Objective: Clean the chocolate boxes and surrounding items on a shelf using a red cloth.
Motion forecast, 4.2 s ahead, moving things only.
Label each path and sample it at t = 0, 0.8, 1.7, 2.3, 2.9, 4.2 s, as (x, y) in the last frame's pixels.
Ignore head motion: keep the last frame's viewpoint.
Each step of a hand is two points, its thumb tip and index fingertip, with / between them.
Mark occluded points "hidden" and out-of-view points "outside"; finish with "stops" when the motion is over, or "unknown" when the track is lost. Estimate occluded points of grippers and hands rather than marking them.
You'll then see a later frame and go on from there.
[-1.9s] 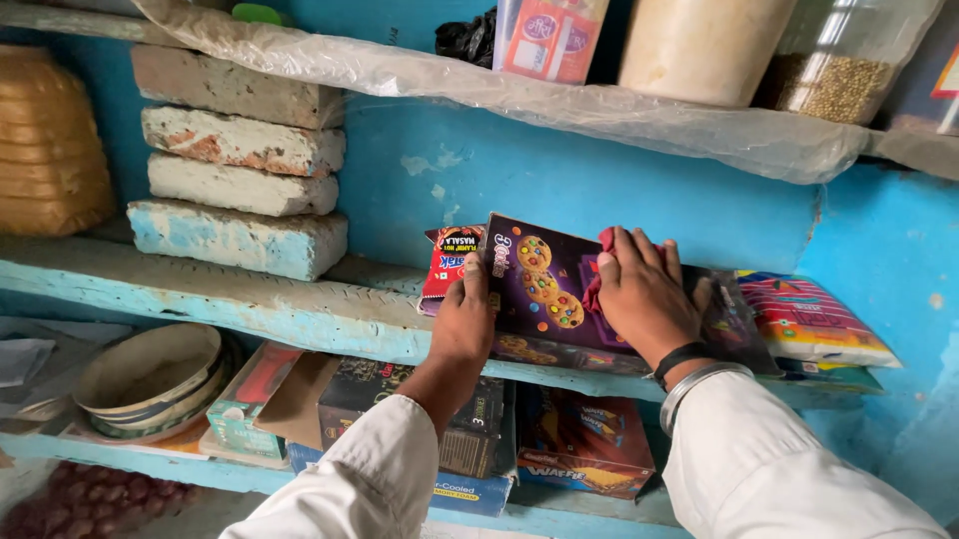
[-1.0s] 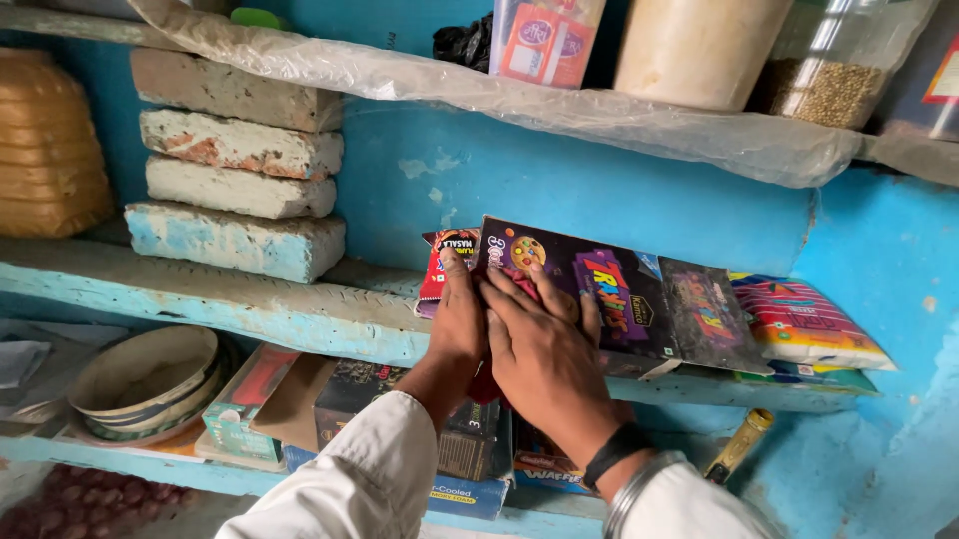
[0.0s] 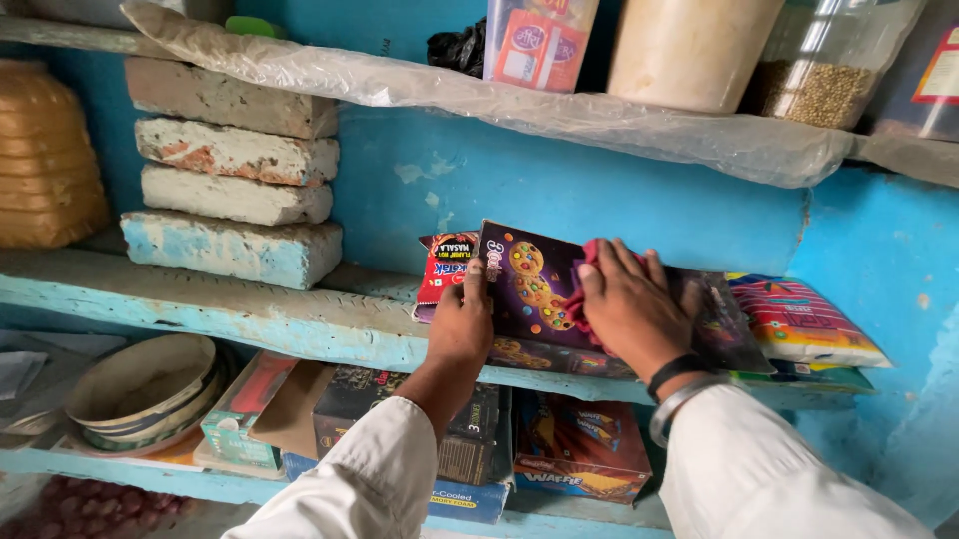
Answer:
red cloth: (590, 287) (606, 300) (546, 336) (559, 272) (517, 313) (532, 339)
left hand: (475, 262)/(479, 292) (477, 263)/(475, 284) (473, 261)/(476, 290) (470, 261)/(471, 271) (466, 253)/(463, 287) (484, 262)/(478, 287)
right hand: (584, 265)/(602, 237) (606, 289)/(629, 259) (547, 315)/(558, 269) (550, 258)/(572, 229) (510, 309)/(516, 260) (539, 308)/(545, 265)

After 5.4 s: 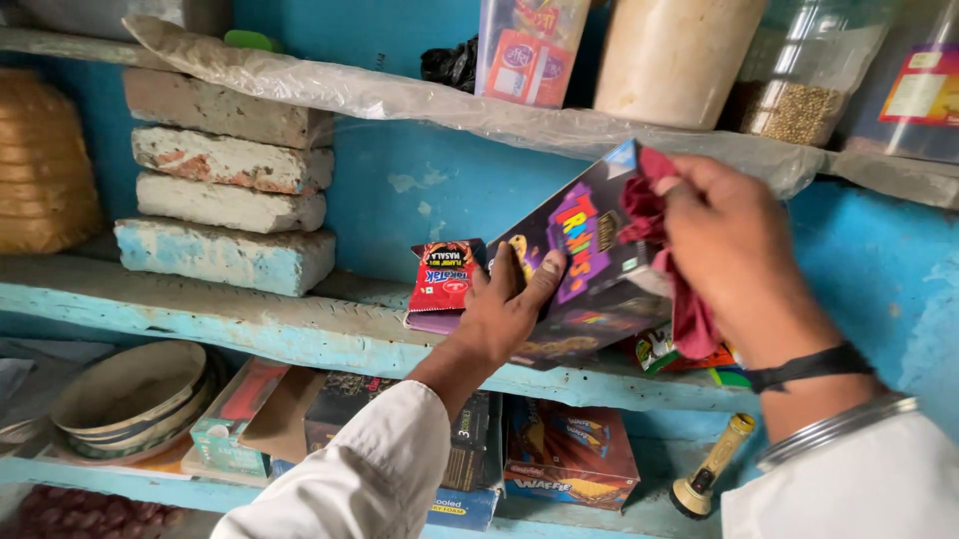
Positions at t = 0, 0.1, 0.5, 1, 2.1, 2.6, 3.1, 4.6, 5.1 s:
dark purple cookie box: (584, 266) (576, 284) (537, 329) (545, 290) (545, 305) (572, 280) (554, 285) (552, 296) (565, 276)
red cloth: (667, 247) (628, 277) (571, 258) (606, 246) (556, 275) (579, 236) (584, 243) (619, 212) (573, 193)
left hand: (559, 266)/(496, 247) (578, 263)/(515, 229) (586, 354)/(545, 140) (577, 322)/(508, 128) (580, 297)/(520, 132) (588, 328)/(540, 146) (579, 375)/(536, 157) (582, 340)/(571, 161) (590, 330)/(542, 142)
right hand: (665, 184)/(646, 174) (640, 202)/(630, 189) (584, 214)/(585, 177) (586, 227)/(618, 170) (543, 226)/(554, 165) (555, 165)/(562, 134) (568, 253)/(594, 189) (541, 227)/(539, 158) (566, 211)/(576, 156)

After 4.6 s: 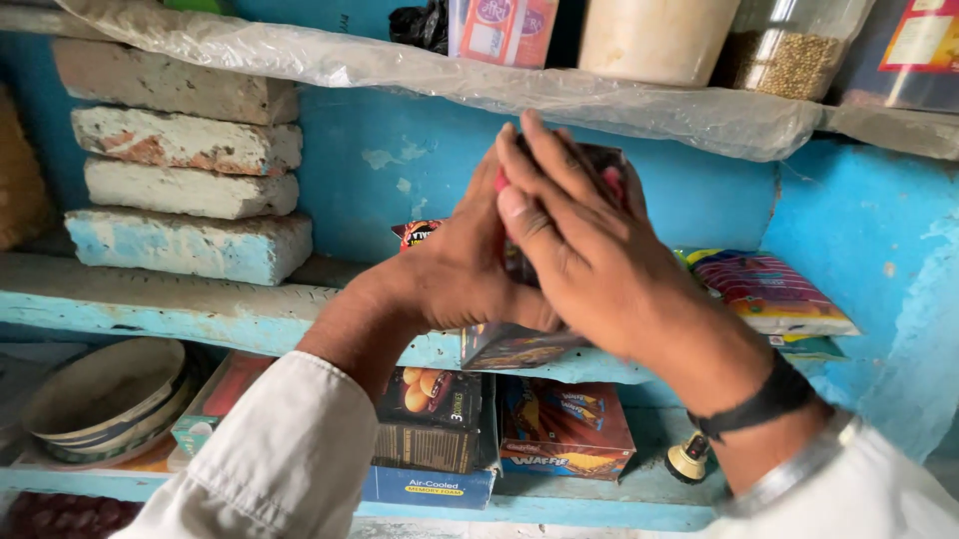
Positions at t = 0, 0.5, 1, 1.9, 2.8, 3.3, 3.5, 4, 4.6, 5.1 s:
dark purple cookie box: (532, 277) (545, 256) (546, 259) (550, 280) (551, 282) (555, 266) (555, 260) (549, 261) (569, 266) (560, 261)
red cloth: (599, 183) (551, 165) (623, 158) (571, 203) (564, 213) (575, 243) (579, 236) (583, 211) (610, 208) (625, 267)
left hand: (565, 323)/(547, 129) (574, 312)/(516, 109) (580, 319)/(542, 117) (575, 309)/(549, 120) (575, 297)/(572, 150) (586, 315)/(547, 119) (579, 330)/(517, 124) (580, 325)/(531, 137) (588, 334)/(530, 129) (595, 339)/(535, 132)
right hand: (514, 203)/(510, 126) (543, 184)/(553, 123) (520, 159)/(548, 104) (535, 186)/(526, 130) (559, 214)/(527, 160) (545, 190)/(532, 119) (552, 174)/(547, 104) (556, 194)/(567, 165) (595, 154)/(582, 129) (607, 255)/(582, 231)

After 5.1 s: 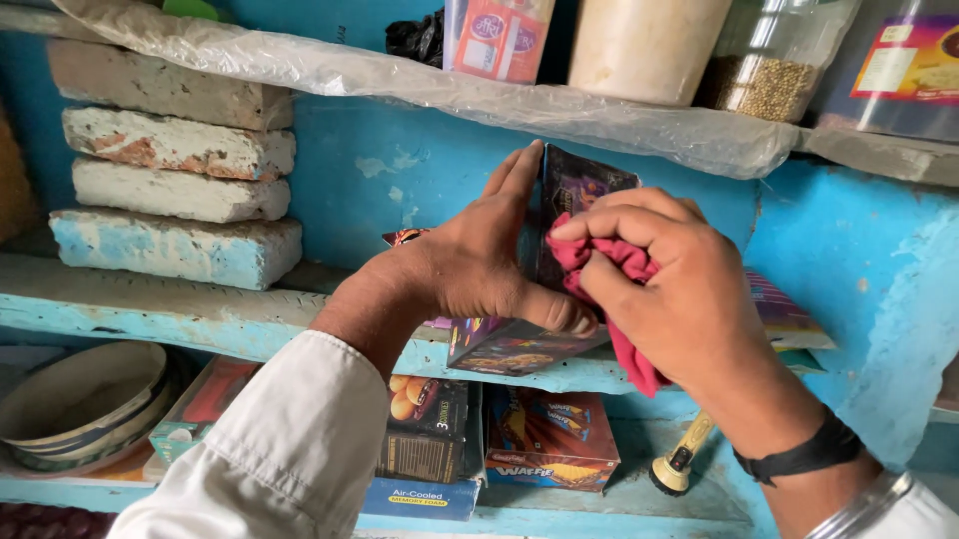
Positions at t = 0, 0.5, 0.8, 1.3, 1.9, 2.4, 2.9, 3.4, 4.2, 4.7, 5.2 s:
dark purple cookie box: (545, 266) (556, 275) (532, 267) (529, 268) (561, 291) (535, 294) (515, 298) (516, 305) (551, 297) (518, 318) (534, 309)
red cloth: (607, 273) (592, 227) (592, 278) (573, 226) (610, 270) (530, 222) (549, 285) (575, 287) (451, 254) (584, 291) (555, 301)
left hand: (578, 341)/(524, 143) (590, 346)/(518, 142) (548, 323)/(488, 139) (523, 365)/(486, 148) (553, 305)/(466, 159) (485, 185)/(506, 232) (437, 199)/(421, 241) (462, 338)/(418, 218) (465, 326)/(432, 204) (459, 349)/(425, 224) (456, 341)/(424, 218)
right hand: (589, 261)/(566, 237) (579, 196)/(558, 169) (565, 262)/(542, 243) (572, 207)/(555, 174) (614, 234)/(579, 194) (538, 225)/(519, 172) (552, 258)/(558, 225) (584, 266)/(584, 237) (435, 255)/(440, 218) (592, 272)/(596, 243) (450, 269)/(454, 232)

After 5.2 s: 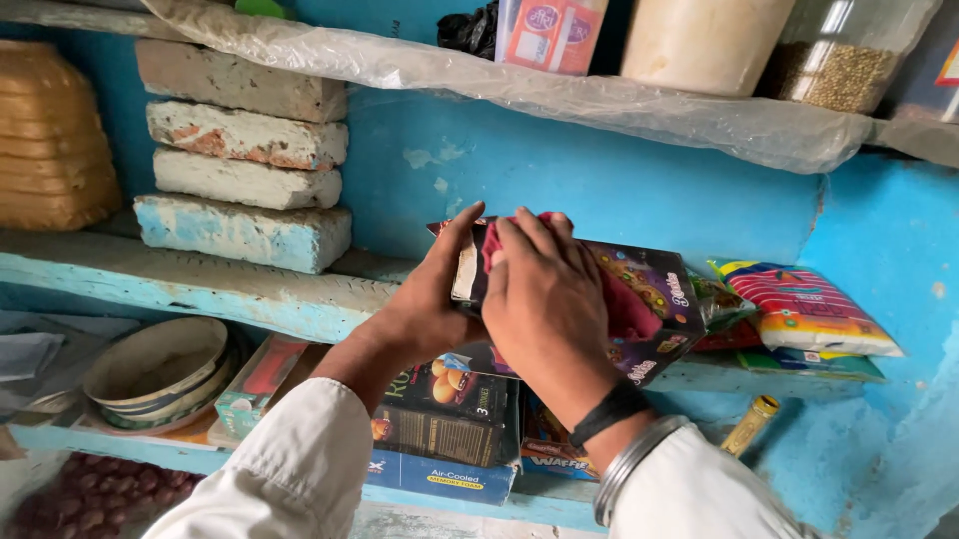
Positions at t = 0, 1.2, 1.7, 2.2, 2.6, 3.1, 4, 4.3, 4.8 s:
dark purple cookie box: (584, 299) (576, 300) (585, 300) (564, 303) (582, 306) (575, 301) stops
red cloth: (607, 292) (620, 288) (632, 292) (624, 244) (594, 281) (616, 274) (518, 260) (541, 268) (638, 316)
left hand: (505, 328)/(477, 206) (507, 313)/(480, 201) (513, 313)/(489, 202) (517, 316)/(487, 201) (504, 268)/(484, 196) (513, 310)/(486, 194) stops
right hand: (503, 257)/(506, 220) (513, 248)/(529, 220) (517, 267)/(518, 232) (631, 246)/(633, 229) (489, 248)/(492, 222) (533, 273)/(526, 238) (492, 265)/(490, 246) (518, 273)/(523, 254) (614, 273)/(622, 258)

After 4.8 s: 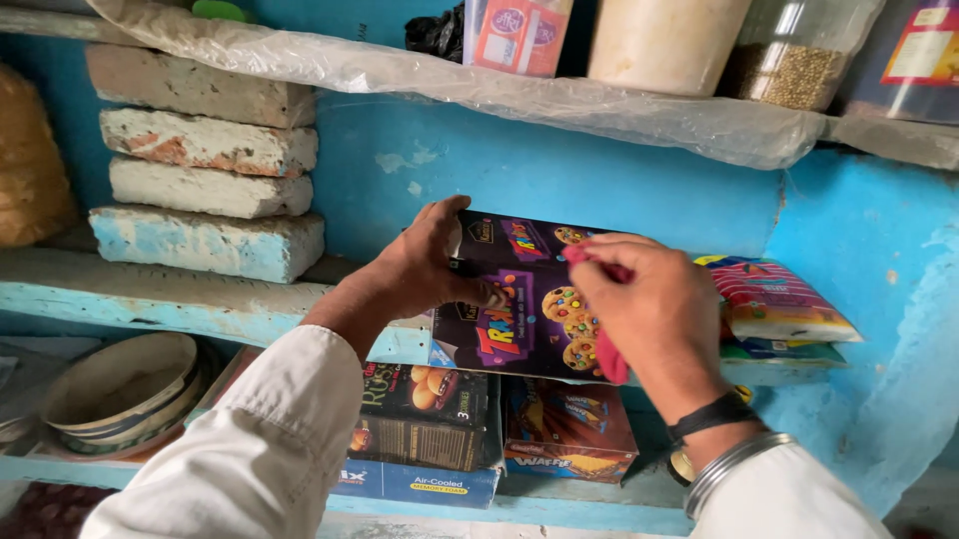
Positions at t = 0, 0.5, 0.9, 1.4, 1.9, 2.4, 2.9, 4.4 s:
red cloth: (605, 307) (551, 242) (566, 293) (566, 268) (576, 272) (579, 301) (625, 281) (562, 248)
left hand: (488, 305)/(462, 199) (493, 314)/(460, 198) (493, 310)/(462, 199) (494, 314)/(459, 199) (483, 295)/(481, 208) (495, 319)/(467, 199) stops
right hand: (580, 266)/(589, 251) (540, 234)/(540, 232) (552, 255)/(565, 256) (555, 231)/(577, 227) (456, 240)/(463, 211) (567, 261)/(595, 251) (584, 222)/(618, 210) (643, 169)/(621, 164)

